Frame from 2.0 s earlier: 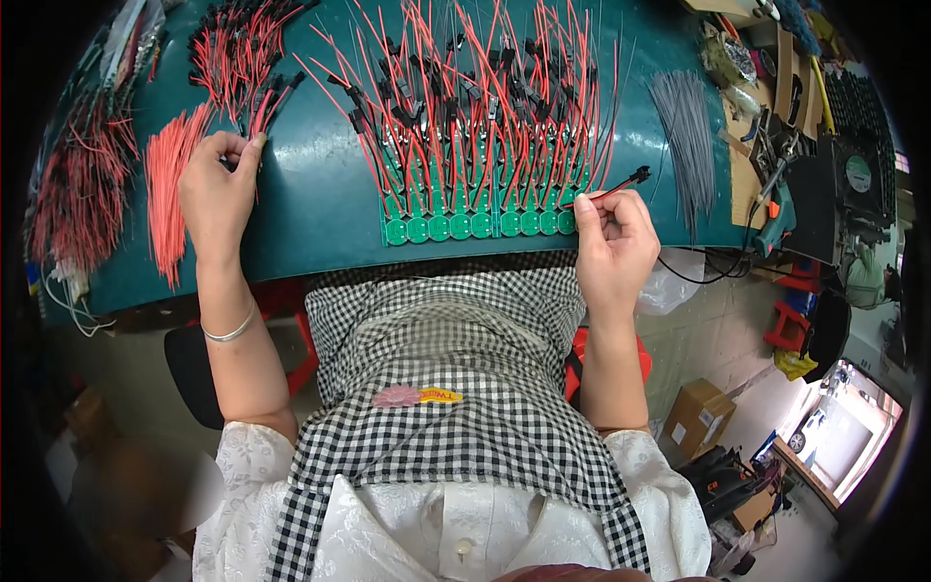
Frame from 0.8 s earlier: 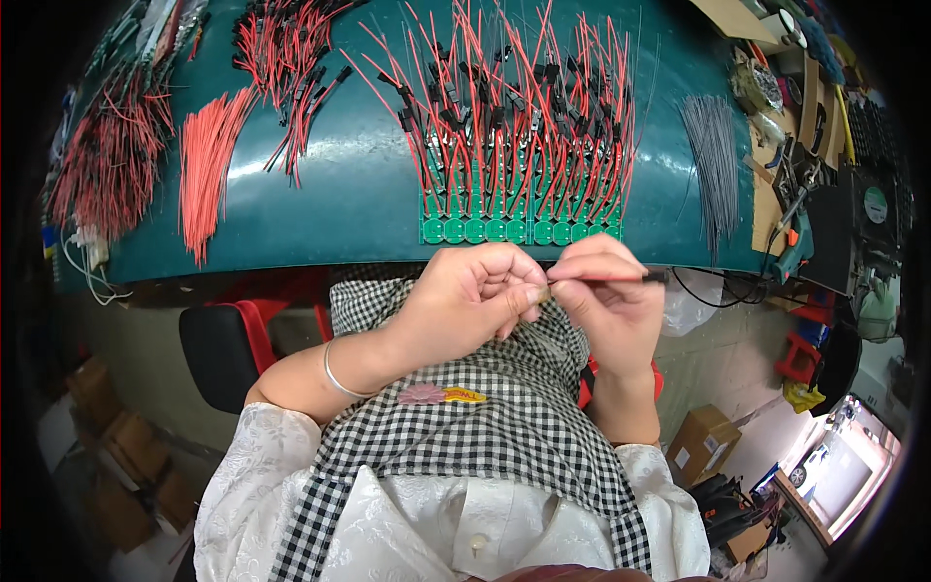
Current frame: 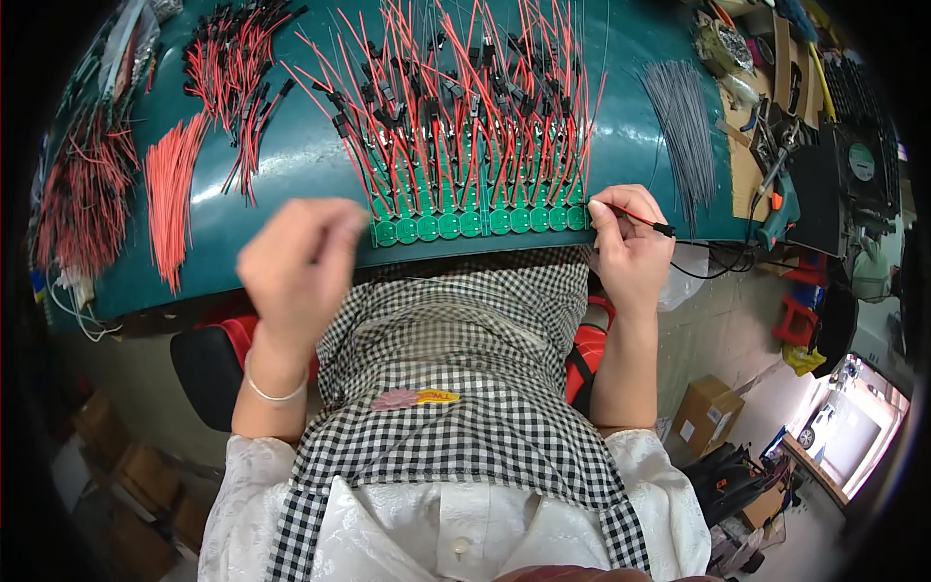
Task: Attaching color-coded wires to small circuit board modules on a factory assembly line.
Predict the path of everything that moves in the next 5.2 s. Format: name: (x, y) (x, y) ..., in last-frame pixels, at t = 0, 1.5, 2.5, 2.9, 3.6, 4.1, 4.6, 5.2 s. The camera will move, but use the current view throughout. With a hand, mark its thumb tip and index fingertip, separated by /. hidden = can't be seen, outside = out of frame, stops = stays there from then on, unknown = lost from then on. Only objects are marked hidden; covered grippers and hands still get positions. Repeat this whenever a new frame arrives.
red and black connector lead: (634, 218) (597, 164) hidden hidden hidden hidden hidden hidden
bunch of red wires: hidden hidden (180, 169) (181, 165) (158, 158) (255, 155) (273, 161) (320, 198)
bunch of black wires: hidden hidden hidden (685, 111) (681, 114) (699, 155) (698, 191) (533, 174)
left hand: (347, 213)/(345, 214) (175, 211)/(155, 220) (168, 201)/(159, 210) (171, 206)/(163, 215) (154, 202)/(151, 206) (296, 181)/(301, 174) (333, 212)/(338, 209) (386, 232)/(387, 223)
right hand: (595, 201)/(598, 204) (573, 192)/(591, 199) (694, 160)/(693, 155) (697, 159)/(695, 149) (693, 161)/(698, 150) (651, 170)/(647, 168) (650, 190)/(644, 182) (449, 227)/(451, 213)

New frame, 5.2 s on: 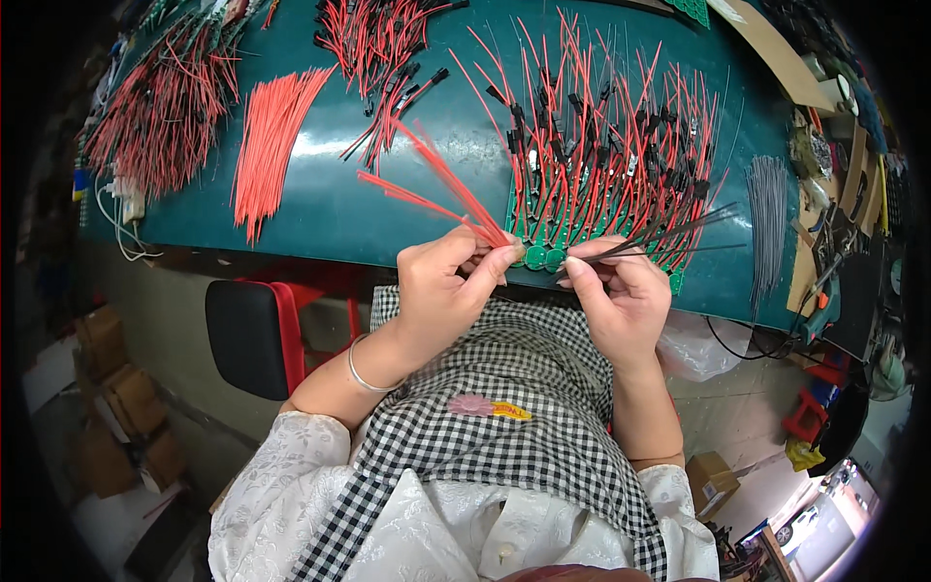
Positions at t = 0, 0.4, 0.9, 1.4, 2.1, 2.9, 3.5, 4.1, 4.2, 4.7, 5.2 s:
bunch of red wires: (451, 196) (458, 218) (492, 188) (488, 187) (499, 200) (481, 217) (482, 229) (482, 235) (500, 220) (476, 203) (494, 196)
bunch of black wires: (655, 239) (648, 238) (631, 237) (614, 222) (647, 247) (616, 247) (674, 252) (679, 253) (679, 256) (674, 249) (668, 250)
left hand: (509, 250)/(510, 241) (508, 259)/(515, 248) (510, 253)/(513, 233) (510, 254)/(512, 244) (529, 255)/(526, 249) (532, 260)/(531, 251) (522, 259)/(527, 247) (525, 261)/(529, 246) (528, 259)/(532, 244) (525, 258)/(526, 250) (539, 269)/(538, 262)
right hand: (569, 263)/(574, 251) (561, 261)/(565, 254) (551, 264)/(559, 259) (557, 253)/(566, 249) (574, 264)/(580, 257) (566, 264)/(574, 256) (591, 270)/(598, 262) (597, 273)/(604, 265) (598, 271)/(604, 264) (597, 267)/(606, 266) (591, 266)/(601, 262)

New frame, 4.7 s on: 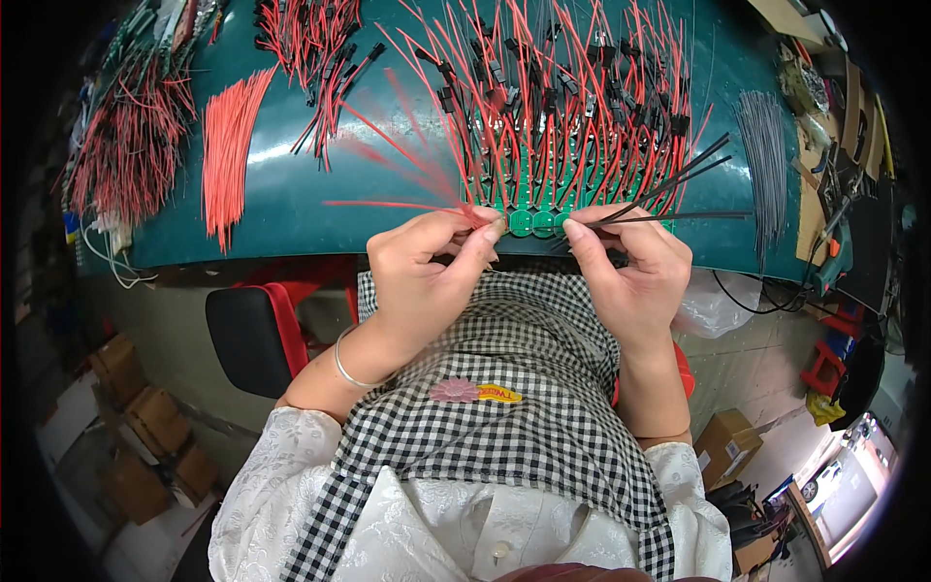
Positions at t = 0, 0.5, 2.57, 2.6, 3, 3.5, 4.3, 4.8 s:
bunch of red wires: (429, 175) (444, 163) (491, 176) (497, 176) (482, 176) (517, 165) (490, 177) (524, 169)
bunch of black wires: (658, 196) (651, 198) (613, 204) (602, 194) (677, 210) (682, 215) (662, 178) (681, 239)
left hand: (491, 226)/(491, 216) (504, 235)/(504, 227) (531, 223)/(528, 213) (531, 223)/(528, 213) (533, 225)/(530, 213) (535, 226)/(529, 208) (553, 228)/(548, 216) (549, 224)/(547, 215)
right hand: (572, 225)/(582, 223) (565, 225)/(575, 220) (572, 223)/(579, 212) (568, 222)/(576, 209) (599, 231)/(606, 221) (607, 224)/(614, 216) (607, 224)/(618, 210) (620, 237)/(626, 225)

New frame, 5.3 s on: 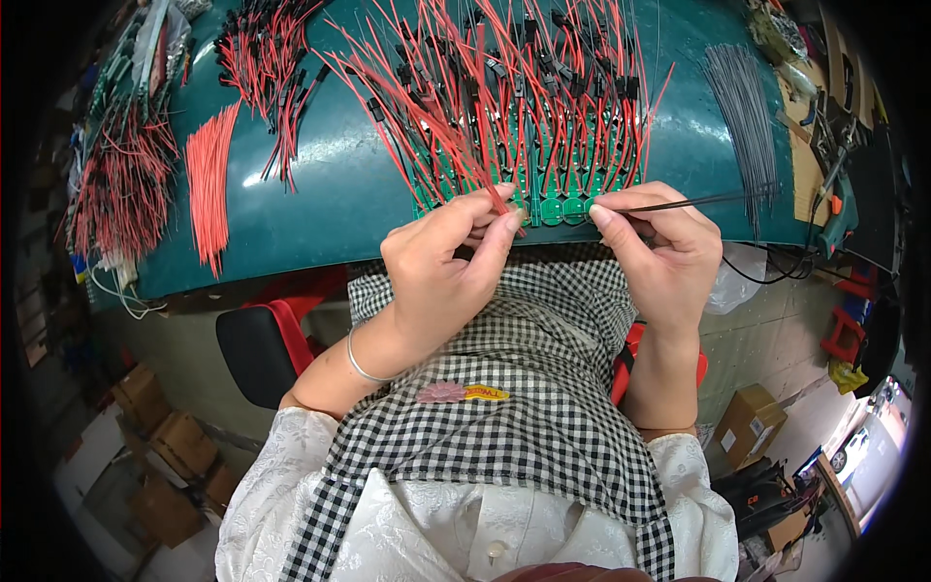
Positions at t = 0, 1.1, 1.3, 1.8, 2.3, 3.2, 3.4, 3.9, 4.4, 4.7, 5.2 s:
bunch of red wires: (463, 157) (474, 184) (483, 187) (482, 176) (498, 156) (499, 157) (498, 161) (494, 177) (516, 151) (538, 140) (566, 145)
bunch of black wires: (681, 204) (654, 158) (660, 159) (683, 158) hidden hidden hidden hidden hidden hidden hidden
single black wire: hidden hidden hidden hidden hidden hidden (766, 151) (702, 193) (669, 187) (628, 152) hidden
left hand: (512, 214)/(503, 197) (544, 217)/(539, 210) (542, 218)/(536, 205) (553, 225)/(545, 213) (560, 212)/(553, 206) (559, 216)/(558, 202) (574, 213)/(571, 209) (567, 213)/(563, 204) (559, 208)/(565, 180) (550, 204)/(557, 151) (564, 207)/(563, 196)
right hand: (599, 209)/(603, 198) (601, 216)/(603, 176) (604, 212)/(607, 178) (613, 187)/(621, 177) (617, 174)/(628, 156) (745, 160)/(749, 158) (769, 169)/(765, 170) (612, 200)/(615, 194) (593, 196)/(603, 193) (580, 200)/(598, 203) (700, 161)/(713, 153)

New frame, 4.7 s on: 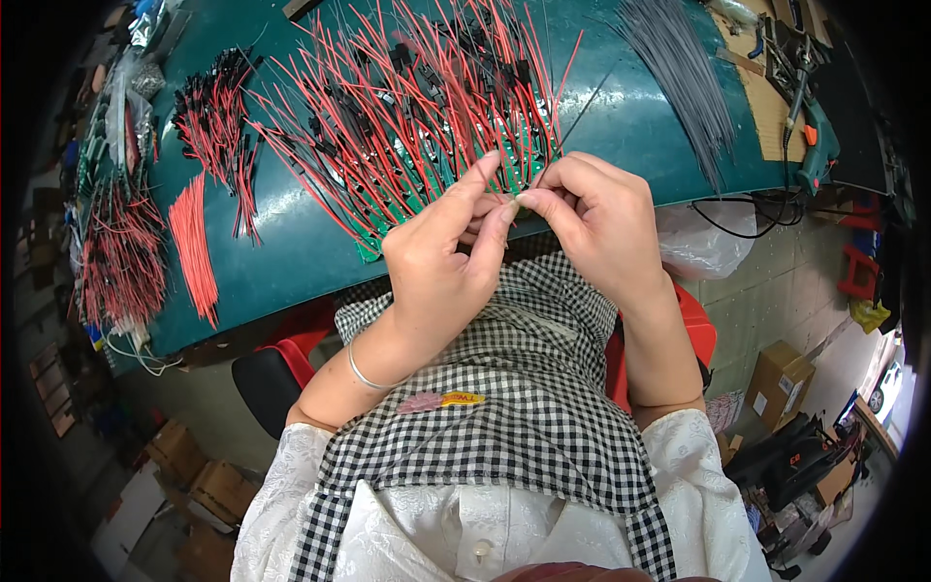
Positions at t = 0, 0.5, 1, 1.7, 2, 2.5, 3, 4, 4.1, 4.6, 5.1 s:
bunch of red wires: (473, 145) (501, 144) (499, 151) (529, 126) (526, 127) (524, 137) hidden hidden hidden hidden hidden
single black wire: hidden hidden (679, 84) (641, 159) (627, 159) (621, 149) hidden hidden hidden hidden hidden
single red wire: hidden hidden hidden hidden hidden hidden hidden (197, 235) (194, 235) (167, 239) (478, 174)
single black wire: hidden hidden hidden hidden hidden hidden hidden hidden (683, 85) (686, 88) (657, 133)
left hand: (500, 204)/(492, 152) (511, 205)/(509, 194) (535, 191)/(529, 160) (537, 190)/(532, 161) (536, 191)/(533, 164) (530, 197)/(531, 157) (357, 210)/(340, 185) (199, 259)/(197, 271) (193, 262)/(192, 272) (173, 259)/(168, 251) (541, 201)/(537, 187)
right hand: (529, 194)/(548, 193) (652, 126)/(664, 115) (694, 122)/(699, 115) (610, 171)/(607, 166) (571, 182)/(576, 177) (563, 186)/(573, 183) (545, 197)/(559, 195) (694, 131)/(700, 125) (698, 131)/(703, 124) (703, 120)/(707, 123) (605, 170)/(603, 176)

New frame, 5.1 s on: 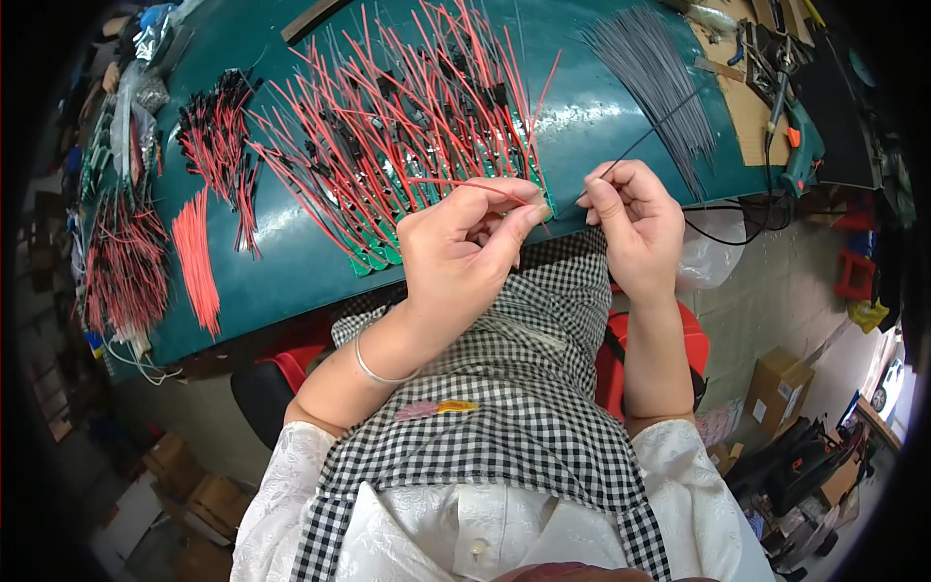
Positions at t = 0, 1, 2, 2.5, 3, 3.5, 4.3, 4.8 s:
single red wire: (473, 183) (474, 195) (480, 199) (472, 203) (460, 191) (466, 191) hidden hidden
single black wire: (640, 140) (607, 119) (602, 112) (600, 114) (598, 112) (596, 112) hidden hidden
left hand: (532, 208)/(529, 194) (533, 202)/(520, 203) (526, 204)/(517, 201) (518, 200)/(516, 190) (524, 202)/(513, 201) (520, 200)/(518, 192) (500, 180)/(509, 136) (244, 199)/(229, 205)
right hand: (592, 177)/(590, 183) (568, 181)/(577, 182) (568, 180)/(575, 180) (567, 180)/(574, 179) (566, 180)/(573, 179) (564, 180)/(571, 179) (550, 199)/(553, 188) (566, 191)/(575, 185)

